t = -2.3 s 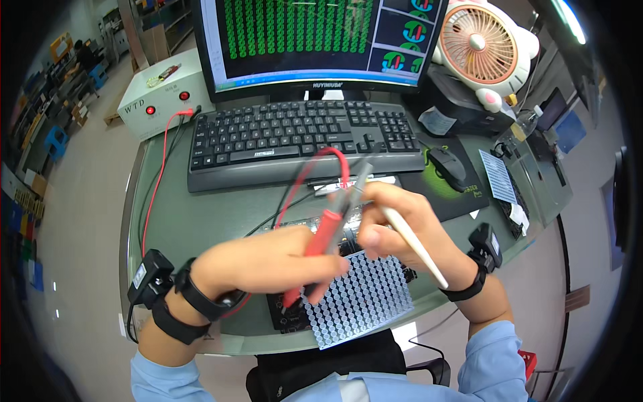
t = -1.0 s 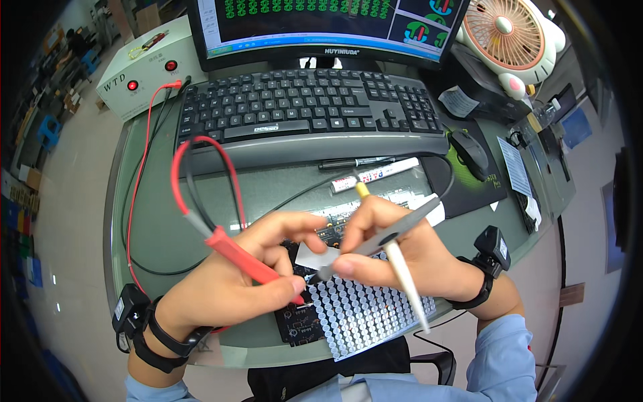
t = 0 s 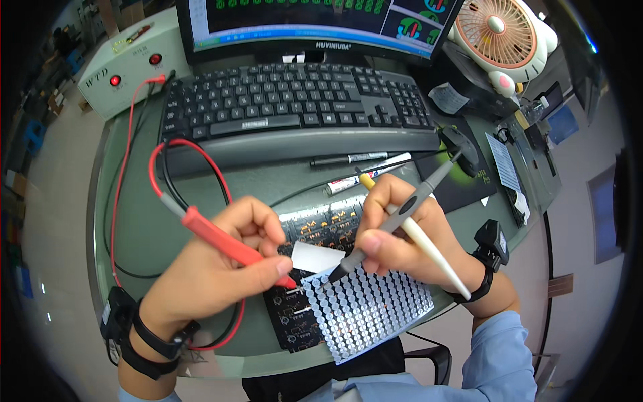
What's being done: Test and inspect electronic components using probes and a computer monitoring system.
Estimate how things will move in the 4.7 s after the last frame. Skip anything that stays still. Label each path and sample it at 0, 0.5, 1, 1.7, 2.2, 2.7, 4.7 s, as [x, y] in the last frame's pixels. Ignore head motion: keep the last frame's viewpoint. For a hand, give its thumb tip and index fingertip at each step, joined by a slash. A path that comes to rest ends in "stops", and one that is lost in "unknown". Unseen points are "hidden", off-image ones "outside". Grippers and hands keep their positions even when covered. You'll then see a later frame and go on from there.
red test probe: [236, 248] [247, 250] [244, 251] [251, 257] [228, 232] [227, 200] hidden
gray test probe: [390, 223] [384, 241] [381, 244] [375, 240] [231, 183] [251, 173] hidden
white craft knife with yellow tip: [415, 235] [397, 253] [395, 257] [390, 254] [434, 296] [482, 294] [578, 350]
light blue circuit panel: [368, 307] [368, 307] [368, 307] [368, 307] [367, 300] [421, 284] [578, 337]
left hand: [293, 272]/[280, 245] [299, 270]/[279, 240] [299, 270]/[277, 242] [310, 274]/[303, 238] [278, 238]/[274, 239] [244, 223]/[223, 212] [590, 312]/[583, 321]
right hand: [356, 242]/[371, 231] [352, 256]/[365, 248] [349, 267]/[362, 250] [338, 267]/[349, 234] [400, 336]/[391, 293] [463, 306]/[460, 297] [578, 346]/[583, 339]

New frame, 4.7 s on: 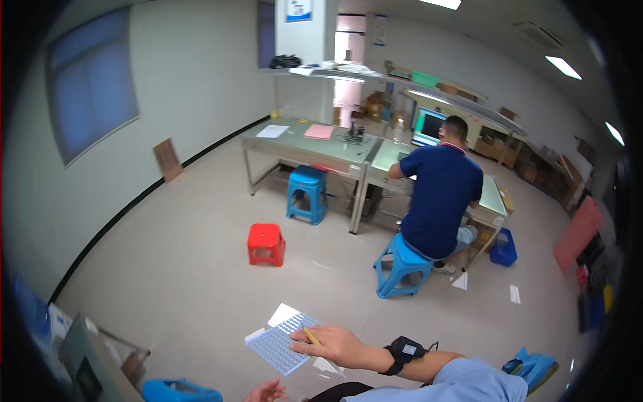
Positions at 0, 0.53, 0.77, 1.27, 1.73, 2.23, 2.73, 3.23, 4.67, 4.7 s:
white craft knife with yellow tip: [321, 348] [352, 226] [362, 193] [378, 163] [392, 149] [403, 154] stops
light blue circuit panel: [285, 342] [340, 204] [338, 170] [375, 138] [402, 146] [412, 157] stops
left hand: [254, 392]/[272, 385] [322, 220]/[328, 223] [322, 182]/[326, 185] [363, 145]/[366, 149] [393, 151]/[395, 155] [399, 160]/[401, 165] [402, 160]/[403, 165] stops
right hand: [313, 350]/[294, 344] [346, 227]/[341, 213] [351, 192]/[353, 180] [374, 160]/[378, 160] [388, 149]/[394, 146] [402, 153]/[406, 153] stops

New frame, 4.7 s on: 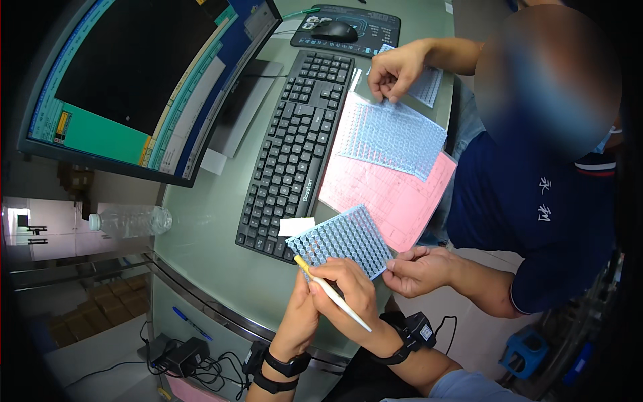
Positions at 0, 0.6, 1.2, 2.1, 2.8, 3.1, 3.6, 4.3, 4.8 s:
white craft knife with yellow tip: [332, 292] [322, 314] outside outside outside [535, 392] hidden hidden hidden
light blue circuit panel: [340, 247] [342, 250] [433, 115] stops
left hand: [321, 277]/[323, 260] [327, 285]/[324, 262] [249, 378]/[237, 350] unknown
right hand: [314, 285]/[318, 274] [303, 310]/[303, 299] outside outside outside [531, 392]/[537, 384] unknown

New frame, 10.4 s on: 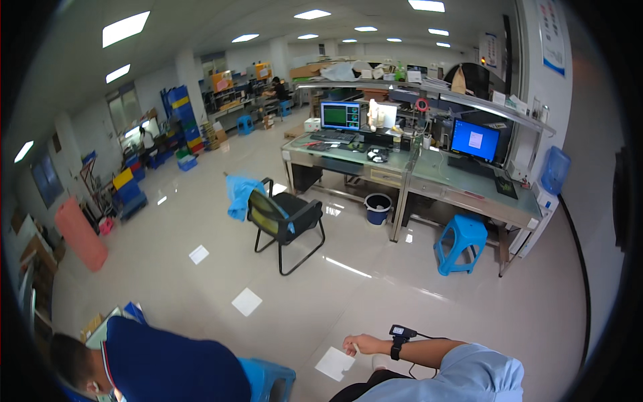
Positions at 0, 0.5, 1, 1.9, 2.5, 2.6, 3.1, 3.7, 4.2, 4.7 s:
white craft knife with yellow tip: [356, 347] [387, 268] [383, 201] [363, 145] [357, 162] [354, 164] [348, 164] hidden hidden hidden
small white paper label: hidden [366, 261] [363, 202] hidden hidden hidden [356, 159] stops
left hand: outside [368, 265]/[367, 263] [364, 205]/[364, 206] [350, 146]/[350, 148] [297, 155]/[294, 159] [293, 155]/[290, 158] [284, 163]/[282, 165] [279, 181]/[276, 185] [280, 178]/[277, 182] [274, 186]/[270, 189]
right hand: [346, 349]/[345, 349] [372, 266]/[368, 263] [372, 199]/[373, 198] [356, 144]/[359, 143] [357, 163]/[358, 160] [353, 164]/[355, 162] [348, 164]/[350, 163] [338, 238]/[338, 241] [329, 247]/[331, 250] [354, 235]/[359, 240]

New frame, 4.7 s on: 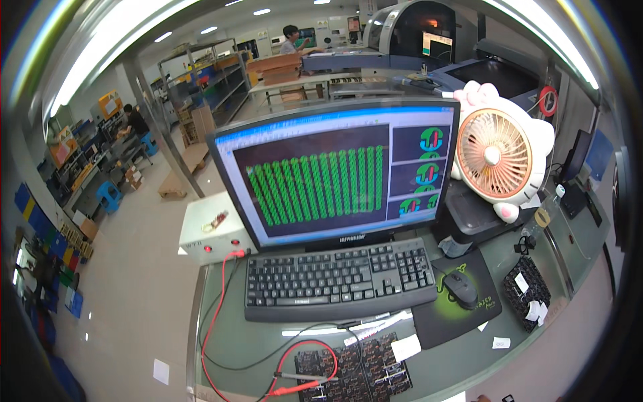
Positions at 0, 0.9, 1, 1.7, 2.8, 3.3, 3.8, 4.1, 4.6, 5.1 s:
red test probe: [294, 388] [294, 388] [294, 388] [303, 367] [260, 359] [280, 350] [277, 338] [346, 343] [310, 375] [315, 387]
gray test probe: [304, 377] [304, 377] [304, 377] [309, 361] [267, 349] [282, 338] [289, 324] [362, 335] [320, 373] [322, 376]
white craft knife with yellow tip: hidden [461, 382] [454, 383] [419, 373] [394, 365] [392, 359] [417, 350] [475, 350] outside outside
black circuit panel with white tag: [354, 374] [354, 374] [354, 374] [354, 375] [300, 397] [308, 380] [280, 387] [341, 376] [340, 384] [340, 384]
right hand: outside/[473, 400] [454, 375]/[462, 376] [445, 376]/[454, 376] [401, 378]/[415, 367] [363, 367]/[364, 345] [357, 362]/[359, 348] [390, 341]/[386, 326] [467, 333]/[451, 322] outside/[371, 396] [380, 401]/[384, 395]

